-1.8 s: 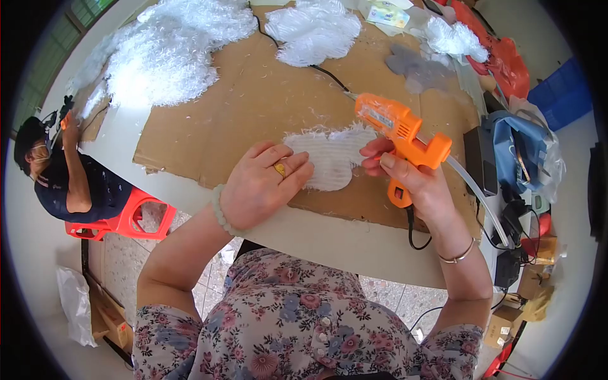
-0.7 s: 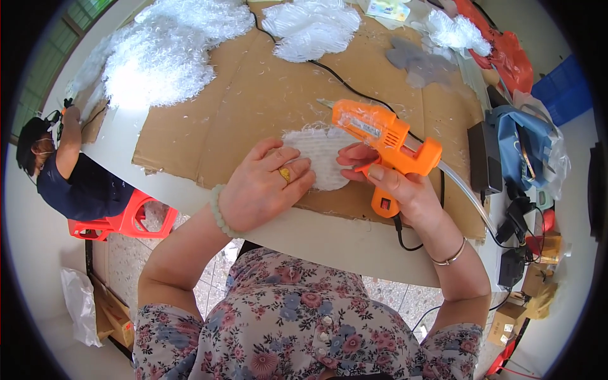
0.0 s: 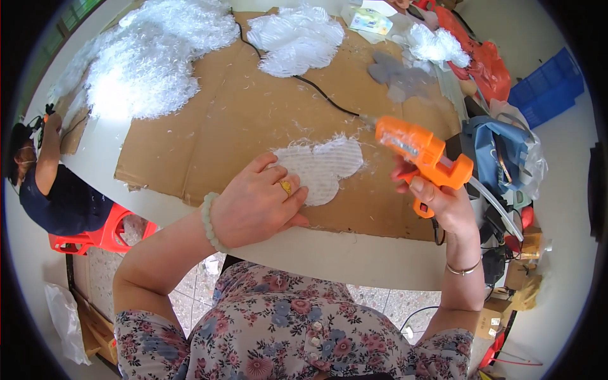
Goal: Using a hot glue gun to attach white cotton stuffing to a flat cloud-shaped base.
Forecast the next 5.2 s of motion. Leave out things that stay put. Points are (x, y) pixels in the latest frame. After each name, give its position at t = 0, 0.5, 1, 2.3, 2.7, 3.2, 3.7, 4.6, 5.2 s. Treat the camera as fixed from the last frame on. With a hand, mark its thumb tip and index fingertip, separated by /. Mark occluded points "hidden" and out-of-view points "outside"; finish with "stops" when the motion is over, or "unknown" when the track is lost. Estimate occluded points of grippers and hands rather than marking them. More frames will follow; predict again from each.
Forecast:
orange hot glue gun: (425, 155) (407, 171) (399, 167) (377, 169) (409, 161) (402, 163) (375, 167) (343, 163) (355, 161)
right hand: (417, 183)/(405, 156) (396, 196)/(397, 176) (391, 193)/(396, 184) (373, 196)/(385, 183) (400, 189)/(407, 176) (394, 187)/(400, 176) (368, 194)/(378, 183) (346, 190)/(350, 174) (353, 188)/(365, 176)

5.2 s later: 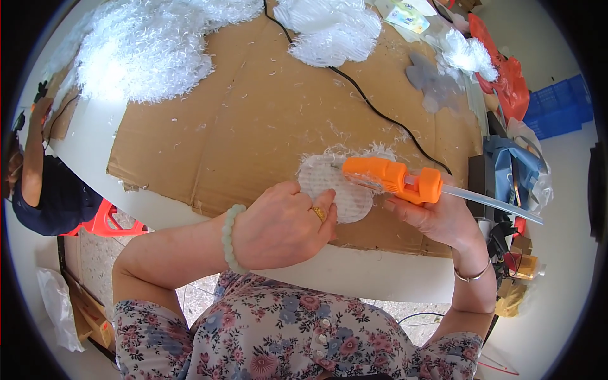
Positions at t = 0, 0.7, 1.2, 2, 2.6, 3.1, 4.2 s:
orange hot glue gun: (392, 177) (377, 181) (429, 162) (423, 182) (430, 179) (447, 179) (407, 172)
right hand: (388, 207)/(399, 193) (378, 211)/(386, 192) (415, 191)/(419, 175) (418, 213)/(420, 197) (420, 202)/(424, 189) (429, 205)/(435, 191) (399, 199)/(399, 181)

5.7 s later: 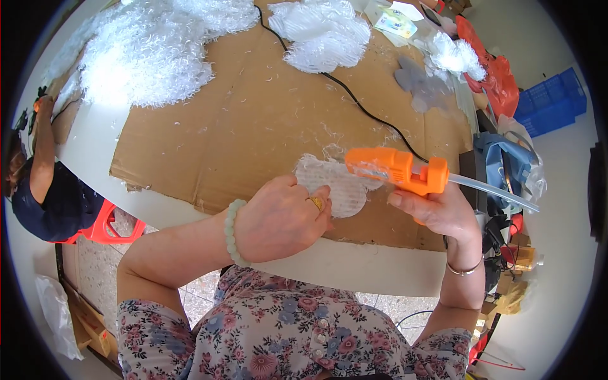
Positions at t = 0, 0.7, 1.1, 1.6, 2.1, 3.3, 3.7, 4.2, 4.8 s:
orange hot glue gun: (398, 168) (379, 175) (405, 174) (420, 201) (406, 193) (403, 213) (390, 213) (377, 204) (363, 184)
white cloud-shaped fabric piece: (340, 185) (343, 188) (344, 188) (352, 189) (351, 192) (346, 194) (346, 200) stops
left hand: (317, 226)/(319, 205) (317, 226)/(319, 206) (317, 225)/(316, 207) (313, 228)/(318, 208) (313, 224)/(316, 209) (303, 201)/(321, 192) (307, 191)/(325, 185) (281, 152)/(291, 137) (283, 157)/(296, 139)
right hand: (389, 200)/(392, 182) (374, 206)/(376, 185) (396, 208)/(399, 188) (409, 228)/(411, 210) (398, 220)/(403, 202) (398, 239)/(403, 221) (387, 239)/(396, 221) (375, 231)/(388, 210) (364, 212)/(369, 190)

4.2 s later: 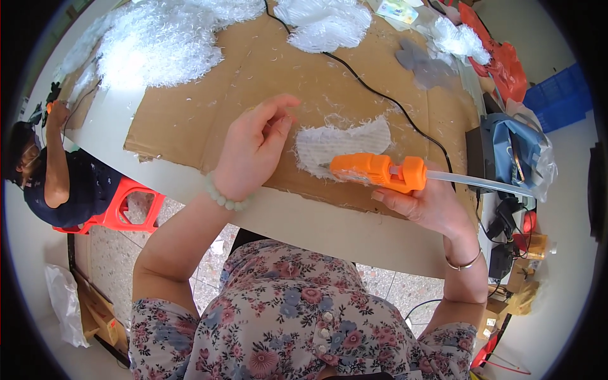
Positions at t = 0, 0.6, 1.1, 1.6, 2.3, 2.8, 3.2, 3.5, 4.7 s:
orange hot glue gun: (379, 171) (365, 151) (364, 150) (397, 156) (437, 140) (444, 140) (447, 139) (448, 137) (443, 140)
white cloud-shaped fabric piece: (340, 147) (340, 147) (340, 147) (339, 152) (338, 149) (346, 147) (348, 149) (350, 149) (355, 148)
left hand: (284, 119)/(293, 106) (285, 125)/(297, 108) (280, 124)/(292, 107) (285, 134)/(288, 128) (285, 129)/(289, 118) (313, 147)/(315, 141) (308, 129)/(317, 121) (308, 137)/(319, 125) (319, 181)/(330, 179)
right hand: (378, 199)/(391, 177) (365, 178)/(371, 157) (365, 178)/(374, 158) (391, 184)/(396, 172) (432, 158)/(421, 148) (442, 161)/(427, 150) (442, 159)/(431, 149) (443, 156)/(430, 145) (438, 159)/(429, 151)

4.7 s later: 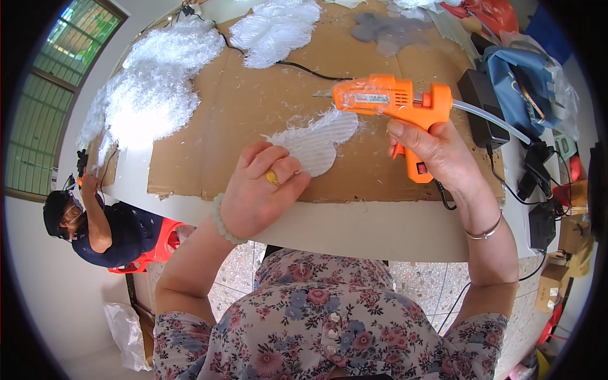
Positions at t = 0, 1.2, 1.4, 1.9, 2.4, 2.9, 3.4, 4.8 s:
orange hot glue gun: (397, 101) (393, 106) (392, 106) (399, 99) (402, 96) (404, 96) (404, 98) (412, 99)
white cloud-shaped fabric piece: (313, 143) (316, 137) (315, 136) (321, 129) (323, 128) (316, 132) (312, 130) (308, 130)
left hand: (294, 184)/(299, 179) (302, 165)/(305, 159) (298, 156)/(301, 149) (317, 156)/(313, 149) (301, 154)/(313, 141) (282, 146)/(297, 142) (276, 148)/(300, 139) (270, 146)/(283, 138)
right hand: (393, 124)/(389, 119) (385, 137)/(378, 118) (385, 138)/(377, 116) (392, 128)/(385, 113) (396, 123)/(391, 114) (397, 124)/(392, 117) (395, 125)/(389, 112) (405, 124)/(403, 115)

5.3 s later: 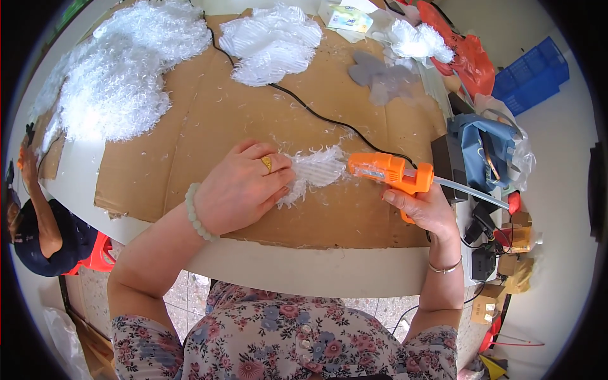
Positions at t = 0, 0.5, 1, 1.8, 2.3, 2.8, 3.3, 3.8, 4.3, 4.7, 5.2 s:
orange hot glue gun: (393, 172) (389, 168) (392, 171) (387, 185) (373, 185) (408, 151) (424, 145) (422, 149) (428, 145) (435, 141) (432, 141)
white cloud-shaped fabric piece: (309, 172) (309, 172) (309, 172) (308, 172) (307, 171) (301, 173) (318, 167) (308, 160) (309, 164) (316, 156) (319, 162)
left hand: (283, 189)/(290, 178) (283, 186)/(296, 169) (282, 187)/(296, 168) (282, 183)/(297, 167) (282, 179)/(297, 165) (271, 168)/(288, 155) (300, 196)/(308, 188) (294, 172)/(295, 170) (292, 164)/(297, 158) (306, 167)/(306, 167) (319, 164)/(320, 162)
right hand: (386, 196)/(384, 180) (380, 190)/(380, 175) (386, 195)/(386, 179) (381, 211)/(386, 193) (369, 211)/(373, 192) (399, 174)/(391, 163) (419, 156)/(405, 153) (415, 163)/(401, 155) (421, 156)/(404, 149) (430, 149)/(412, 149) (427, 150)/(410, 146)

